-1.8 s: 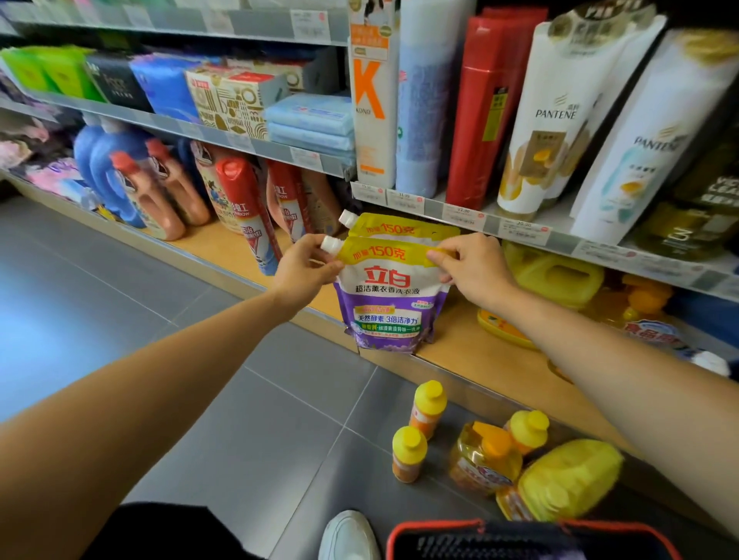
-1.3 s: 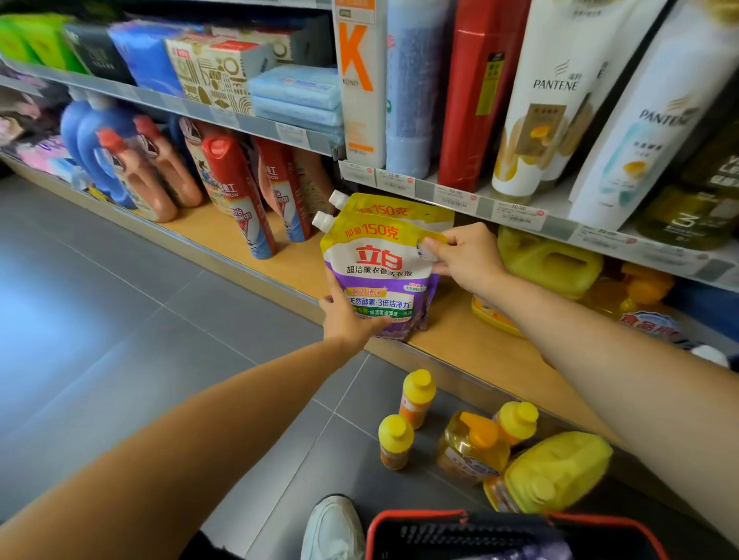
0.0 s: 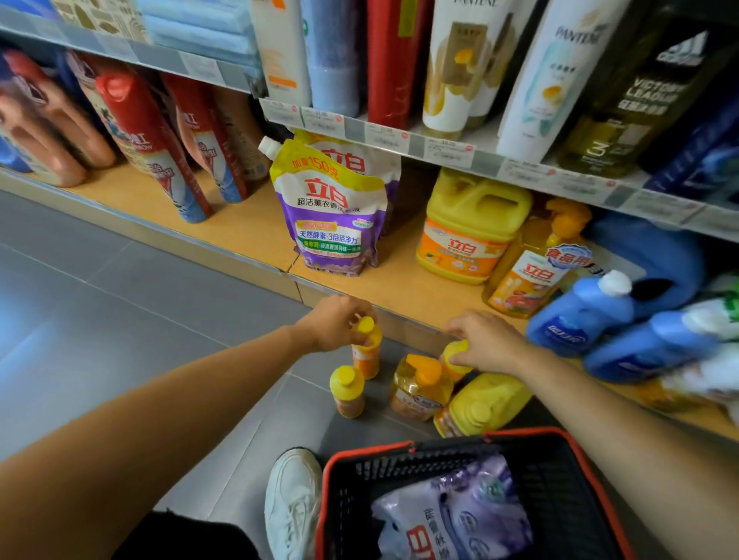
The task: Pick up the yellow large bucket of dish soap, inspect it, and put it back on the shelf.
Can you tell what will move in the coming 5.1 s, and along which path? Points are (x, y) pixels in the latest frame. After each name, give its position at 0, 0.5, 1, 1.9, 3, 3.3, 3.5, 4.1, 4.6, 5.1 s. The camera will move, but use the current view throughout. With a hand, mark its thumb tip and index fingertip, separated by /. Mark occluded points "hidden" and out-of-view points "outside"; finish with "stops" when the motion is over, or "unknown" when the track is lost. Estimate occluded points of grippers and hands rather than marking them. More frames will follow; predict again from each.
small yellow-capped dish soap bottle: (367, 349) (386, 293) (402, 246) (405, 241) (413, 190) stops
small yellow-capped dish soap bottle: (456, 360) (463, 362) (493, 304) (465, 257) (416, 265) (402, 251) (397, 239) (399, 230) stops
small yellow-capped dish soap bottle: (348, 391) (348, 391) (348, 391) (348, 391) (348, 391) (348, 391) (348, 391) (348, 391) (351, 390) (347, 326)
large yellow dish soap jug: (468, 229) (468, 229) (468, 229) (468, 229) (468, 229) (468, 229) (468, 229) (468, 229) (470, 228) (472, 252)
left hand: (371, 338)/(372, 320) (397, 261)/(380, 249) (426, 199)/(388, 207) (411, 263)/(404, 235) (412, 304)/(391, 236) (404, 283)/(402, 244) (399, 267)/(397, 237) (382, 273)/(375, 267) (347, 400)/(361, 371) (349, 308)/(353, 285)
right hand: (445, 359)/(442, 333) (459, 356)/(458, 337) (512, 271)/(502, 246) (460, 259)/(482, 210) (413, 296)/(427, 257) (401, 284)/(411, 254) (396, 269)/(409, 235) (413, 288)/(418, 262) (451, 243)/(491, 202) (464, 286)/(473, 237)

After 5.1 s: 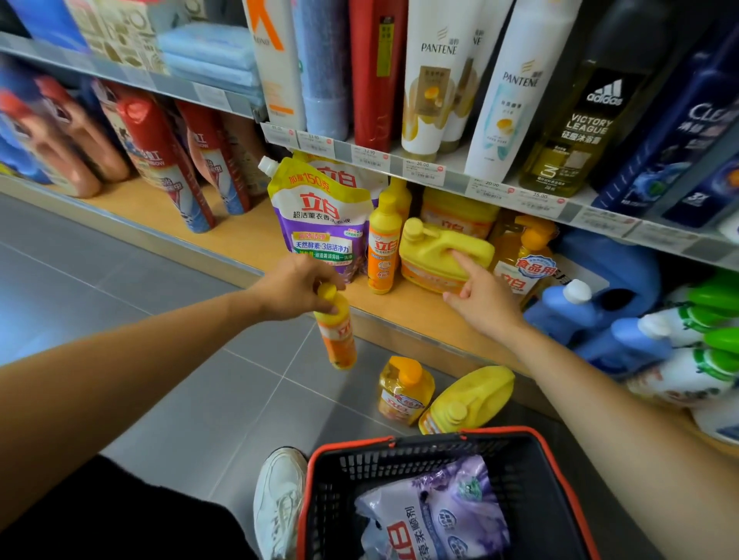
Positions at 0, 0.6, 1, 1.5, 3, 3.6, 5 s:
small yellow-capped dish soap bottle: (335, 327) (353, 262) (363, 262) (367, 263) (376, 260) stops
large yellow dish soap jug: (445, 259) (442, 255) (440, 261) (483, 296) hidden hidden hidden
left hand: (335, 309)/(340, 288) (357, 226)/(360, 207) (365, 236)/(372, 210) (365, 234)/(375, 200) (594, 376)/(624, 340) (686, 374)/(684, 346) (569, 404)/(535, 349)
right hand: (442, 292)/(451, 247) (452, 279)/(466, 256) (447, 266)/(451, 248) (476, 271)/(480, 264) (618, 393)/(671, 387) (723, 392)/(717, 360) outside

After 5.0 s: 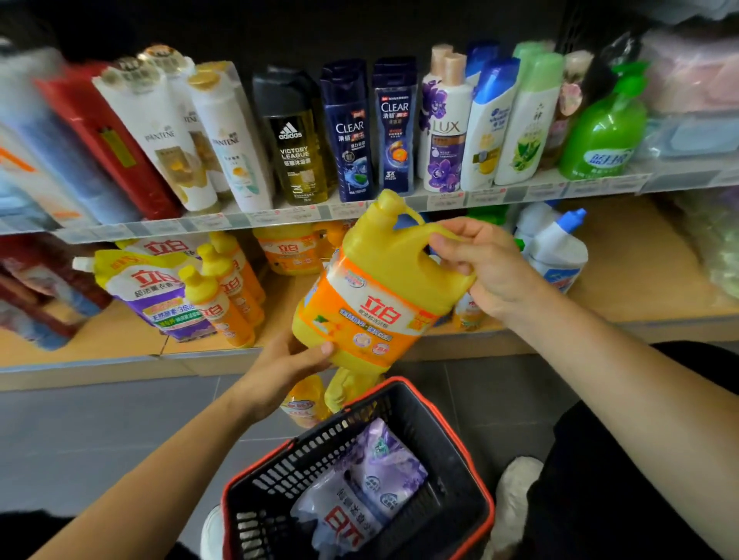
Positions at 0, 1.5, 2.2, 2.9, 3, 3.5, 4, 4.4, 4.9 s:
large yellow dish soap jug: (375, 291) (350, 332) (354, 310) (294, 311) (264, 337) (187, 389) (222, 407) (236, 385) (240, 383)
left hand: (340, 347)/(336, 319) (329, 341)/(321, 296) (344, 359)/(334, 324) (266, 310)/(264, 316) (252, 309)/(248, 309) (191, 338)/(186, 349) (231, 365)/(225, 384) (235, 368)/(228, 367) (236, 368)/(229, 367)
right hand: (433, 239)/(430, 231) (350, 345)/(355, 281) (374, 284)/(379, 259) (364, 312)/(364, 297) (350, 329)/(345, 314) (309, 328)/(309, 306) (283, 287)/(304, 258) (279, 278)/(312, 248) (282, 265)/(312, 237)

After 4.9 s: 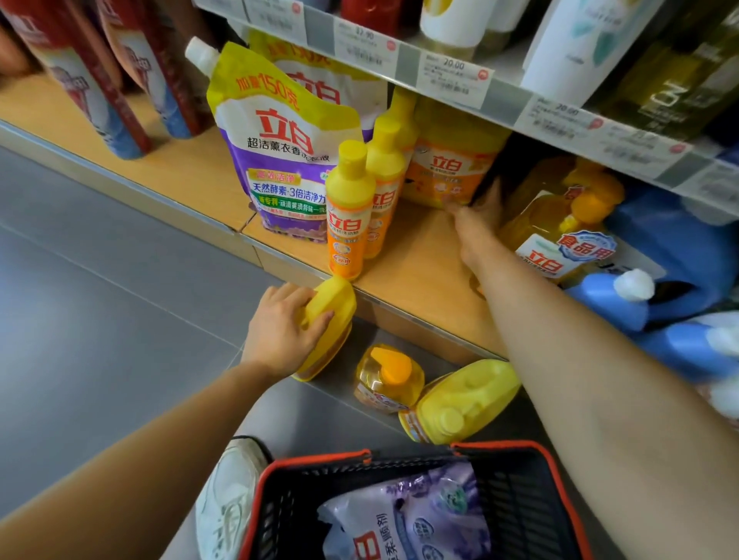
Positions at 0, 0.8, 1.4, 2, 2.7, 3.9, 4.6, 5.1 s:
large yellow dish soap jug: (324, 327) (324, 327) (325, 328) (316, 341) outside stops
large yellow dish soap jug: (450, 159) (442, 166) (452, 234) (501, 292) outside outside outside outside
left hand: (329, 308)/(317, 297) (329, 309)/(315, 300) (328, 307)/(316, 293) (344, 318)/(330, 282) outside outside outside outside
right hand: (435, 196)/(488, 178) (414, 200)/(447, 179) (445, 243)/(491, 209) (510, 210)/(537, 240) unknown

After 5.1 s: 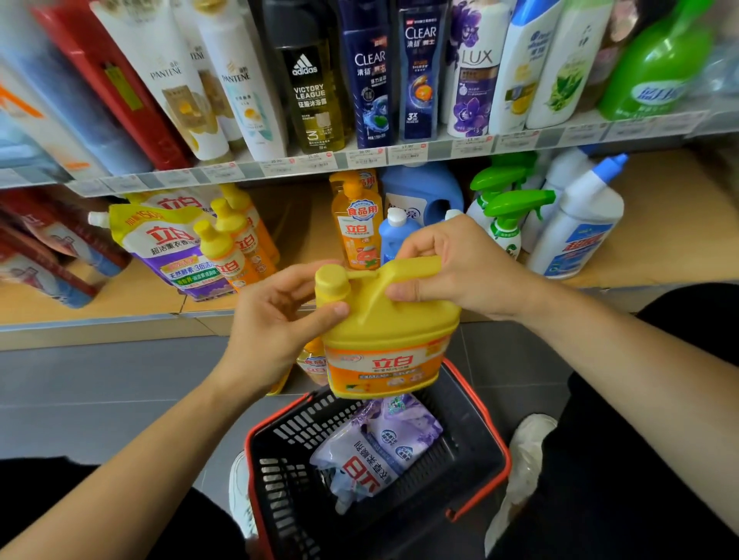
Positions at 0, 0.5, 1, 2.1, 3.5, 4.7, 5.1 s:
large yellow dish soap jug: (387, 329) (387, 323) (378, 275) (355, 306) (361, 316) (361, 285) (358, 272)
left hand: (343, 307)/(342, 265) (344, 290)/(346, 252) (312, 278)/(311, 255) (356, 341)/(335, 252) (341, 306)/(340, 258) (283, 276)/(268, 246) (326, 334)/(339, 338)
right hand: (385, 293)/(395, 279) (381, 290)/(396, 283) (415, 225)/(426, 220) (372, 347)/(360, 262) (352, 346)/(359, 282) (367, 298)/(379, 251) (366, 268)/(378, 233)

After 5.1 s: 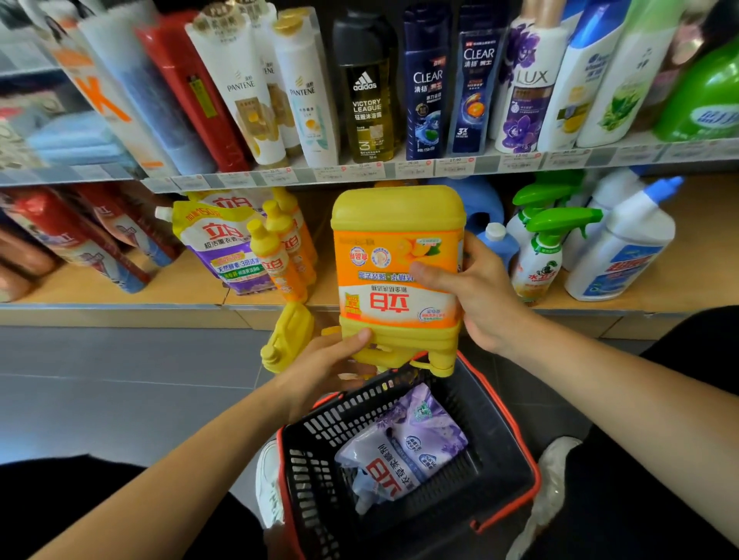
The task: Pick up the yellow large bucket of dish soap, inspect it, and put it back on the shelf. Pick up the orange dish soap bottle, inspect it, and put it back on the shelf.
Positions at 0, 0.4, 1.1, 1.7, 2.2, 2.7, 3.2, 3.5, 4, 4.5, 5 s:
large yellow dish soap jug: (398, 277) (350, 288) (249, 379) (297, 408) (308, 394) stops
orange dish soap pump bottle: (398, 232) (398, 232) (398, 232) (398, 232) (398, 232) (398, 232) (394, 232) (384, 238) (372, 252) (377, 267) (420, 297)
black shopping basket with red rim: (404, 460) (404, 460) (404, 460) (426, 481) (427, 454) stops
left hand: (367, 334)/(377, 339) (307, 317)/(297, 318) (252, 348)/(224, 357) (302, 372)/(299, 388) (319, 333)/(319, 330) (392, 229)/(367, 199) (404, 249)/(378, 218) (400, 245)/(366, 216) (384, 261)/(360, 224) (380, 270)/(367, 219) (400, 281)/(399, 269)
right hand: (413, 273)/(423, 241) (385, 297)/(400, 248) (355, 420)/(335, 385) (376, 429)/(352, 400) (376, 366)/(370, 351) (426, 258)/(425, 219) (431, 252)/(426, 218) (430, 252)/(424, 217) (425, 256)/(426, 216) (389, 300)/(392, 242) (430, 338)/(435, 263)

